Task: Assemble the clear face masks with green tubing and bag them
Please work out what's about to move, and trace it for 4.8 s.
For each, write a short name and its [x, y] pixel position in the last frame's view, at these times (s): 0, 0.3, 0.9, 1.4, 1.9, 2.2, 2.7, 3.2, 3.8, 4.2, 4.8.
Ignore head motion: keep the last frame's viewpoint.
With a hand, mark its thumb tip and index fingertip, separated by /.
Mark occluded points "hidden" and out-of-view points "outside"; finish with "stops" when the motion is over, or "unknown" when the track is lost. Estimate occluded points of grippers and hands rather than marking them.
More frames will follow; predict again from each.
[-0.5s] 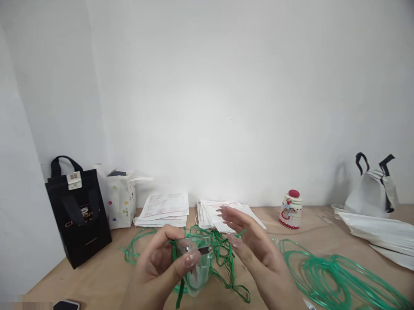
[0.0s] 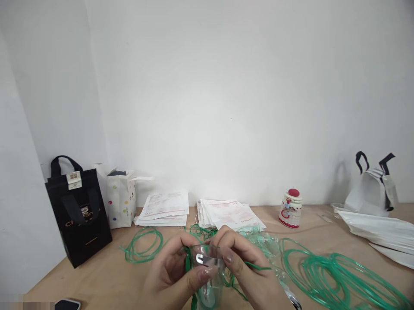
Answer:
clear face mask with green strap: [208, 274] [209, 278] [213, 276] [211, 274] [209, 251] [172, 231] [138, 226] [146, 228] [151, 241] [174, 240] [186, 238]
coil of green tubing: [353, 277] [353, 277] [353, 277] [353, 277] [353, 277] [353, 277] [369, 290] [362, 239] [240, 198] [227, 198] [208, 241]
left hand: [208, 263]/[202, 260] [197, 245]/[197, 264] [199, 242]/[204, 263] [205, 245]/[207, 260] [224, 266]/[204, 234] [182, 239]/[165, 220] [145, 231]/[130, 214] [155, 233]/[139, 215] [153, 250]/[156, 217] [180, 251]/[182, 220] [202, 248]/[194, 234]
right hand: [225, 245]/[222, 267] [223, 241]/[220, 262] [223, 242]/[225, 268] [219, 230]/[213, 246] [235, 219]/[223, 214] [275, 228]/[272, 223] [354, 284]/[355, 287] [374, 237]/[369, 241] [279, 197]/[272, 200] [264, 201]/[267, 220] [238, 216]/[243, 237]

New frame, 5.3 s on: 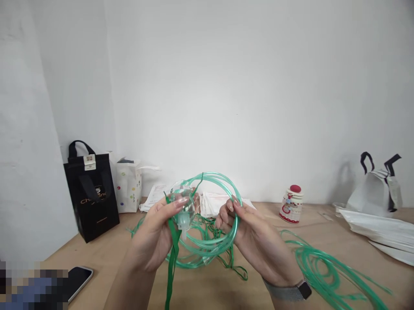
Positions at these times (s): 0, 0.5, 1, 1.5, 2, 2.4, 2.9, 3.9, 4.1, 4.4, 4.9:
clear face mask with green strap: [183, 207] [169, 202] [173, 201] [173, 192] [180, 191] [192, 198] [189, 208] [199, 205] [198, 207] [206, 212] [217, 230]
coil of green tubing: [206, 217] [172, 218] [186, 197] [203, 197] hidden [223, 223] [220, 220] [236, 217] [241, 225] [259, 216] [259, 228]
left hand: [187, 200]/[188, 195] [166, 194]/[167, 187] [170, 190]/[171, 184] [174, 192]/[180, 194] [182, 192]/[180, 194] [191, 199]/[190, 202] [206, 214]/[196, 209] [213, 211]/[203, 208] [201, 198]/[197, 207] [196, 195]/[199, 214] [233, 234]/[236, 236]
right hand: [235, 197]/[233, 208] [220, 238]/[207, 223] [210, 227]/[200, 225] [216, 214]/[210, 224] [241, 205]/[234, 210] [231, 216]/[224, 223] [232, 216]/[222, 218] [236, 212]/[223, 215] [231, 208]/[222, 218] [237, 201]/[252, 223] [224, 204]/[239, 225]

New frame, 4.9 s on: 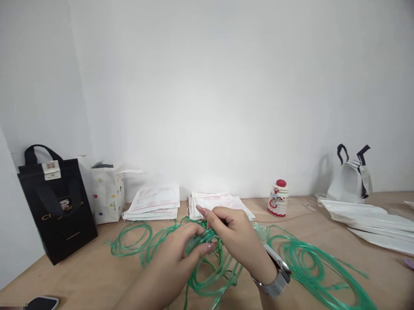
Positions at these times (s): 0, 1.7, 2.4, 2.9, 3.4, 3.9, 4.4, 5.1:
clear face mask with green strap: [195, 239] [177, 224] [284, 188] [282, 189] [227, 204] [225, 241] [223, 207] [226, 206]
coil of green tubing: [212, 263] [186, 207] [294, 180] [293, 172] [228, 188] [221, 234] [214, 199] [217, 201]
white pouch with clear film front: [220, 203] [220, 203] [220, 203] [203, 192] [170, 284] [179, 297] [167, 266] [178, 260]
left hand: [212, 243]/[216, 244] [162, 198]/[175, 202] [222, 216]/[220, 210] [180, 197]/[179, 195] [159, 238]/[156, 236] [189, 268]/[176, 246] [172, 229]/[166, 229] [173, 228]/[167, 226]

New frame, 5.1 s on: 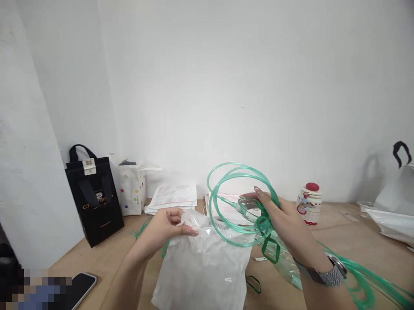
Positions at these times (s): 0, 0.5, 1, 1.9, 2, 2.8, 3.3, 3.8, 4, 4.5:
clear face mask with green strap: [254, 211] [256, 217] [230, 217] [282, 213] [279, 216] [255, 220] [245, 219] [244, 213] [233, 211] [230, 220]
coil of green tubing: [243, 205] [250, 200] [224, 208] [284, 201] [279, 206] [243, 214] [241, 209] [232, 207] [220, 209] [214, 217]
white pouch with clear film front: [204, 263] [172, 194] [191, 198] [187, 253] [191, 261] [198, 274] [206, 274] [196, 259] [187, 260] [186, 263]
left hand: [197, 229]/[191, 226] [140, 200]/[138, 199] unknown
right hand: [255, 187]/[242, 194] [247, 195]/[237, 192] [231, 197]/[226, 205] [305, 189]/[284, 187] [297, 192]/[279, 183] [261, 191]/[246, 188] [261, 195]/[247, 184] [255, 202]/[244, 189] [248, 216]/[234, 189] [243, 222]/[225, 195]

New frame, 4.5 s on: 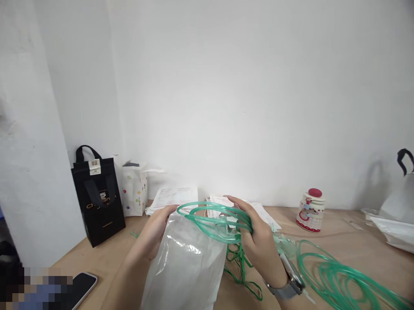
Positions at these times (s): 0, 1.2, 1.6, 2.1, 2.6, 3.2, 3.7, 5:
clear face mask with green strap: [232, 224] [222, 259] hidden hidden hidden hidden [201, 237] [195, 249]
coil of green tubing: [215, 220] [214, 271] [198, 264] [196, 270] [193, 276] [184, 271] [185, 255] [185, 269]
white pouch with clear film front: [188, 265] [179, 279] [174, 290] [140, 271] [174, 281] [177, 272] [175, 263] [186, 257]
left hand: [180, 207]/[186, 210] [193, 211]/[206, 208] [203, 222]/[216, 220] [202, 222]/[213, 215] [195, 215]/[209, 213] [184, 207]/[200, 205] [157, 196]/[169, 187] [175, 196]/[186, 193]
right hand: [245, 226]/[227, 198] [211, 259]/[215, 249] [210, 251]/[196, 242] [190, 242]/[176, 232] [190, 244]/[174, 243] [194, 238]/[177, 240] [223, 226]/[204, 205] [214, 246]/[218, 255]

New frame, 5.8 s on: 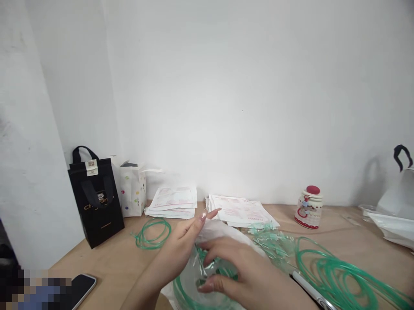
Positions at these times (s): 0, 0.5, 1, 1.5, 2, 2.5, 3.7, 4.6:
clear face mask with green strap: [207, 269] [212, 263] [197, 251] [195, 251] [203, 256] [232, 274] hidden hidden
coil of green tubing: [202, 282] [206, 282] [190, 269] [187, 273] [200, 277] [232, 288] hidden hidden
white pouch with clear film front: [207, 267] [209, 263] [192, 260] [191, 256] [201, 257] [233, 274] [172, 190] [172, 195]
left hand: [205, 213]/[217, 210] [208, 240]/[199, 197] [190, 224]/[191, 220] [181, 214]/[181, 209] [186, 222]/[186, 212] [216, 235]/[218, 233] [177, 194]/[183, 182] [182, 204]/[181, 194]
right hand: [205, 282]/[205, 272] [221, 231]/[222, 241] [240, 244]/[235, 230] [236, 225]/[228, 218] [246, 211]/[243, 216] [260, 191]/[254, 187] [277, 193]/[276, 178] [262, 198]/[260, 183]

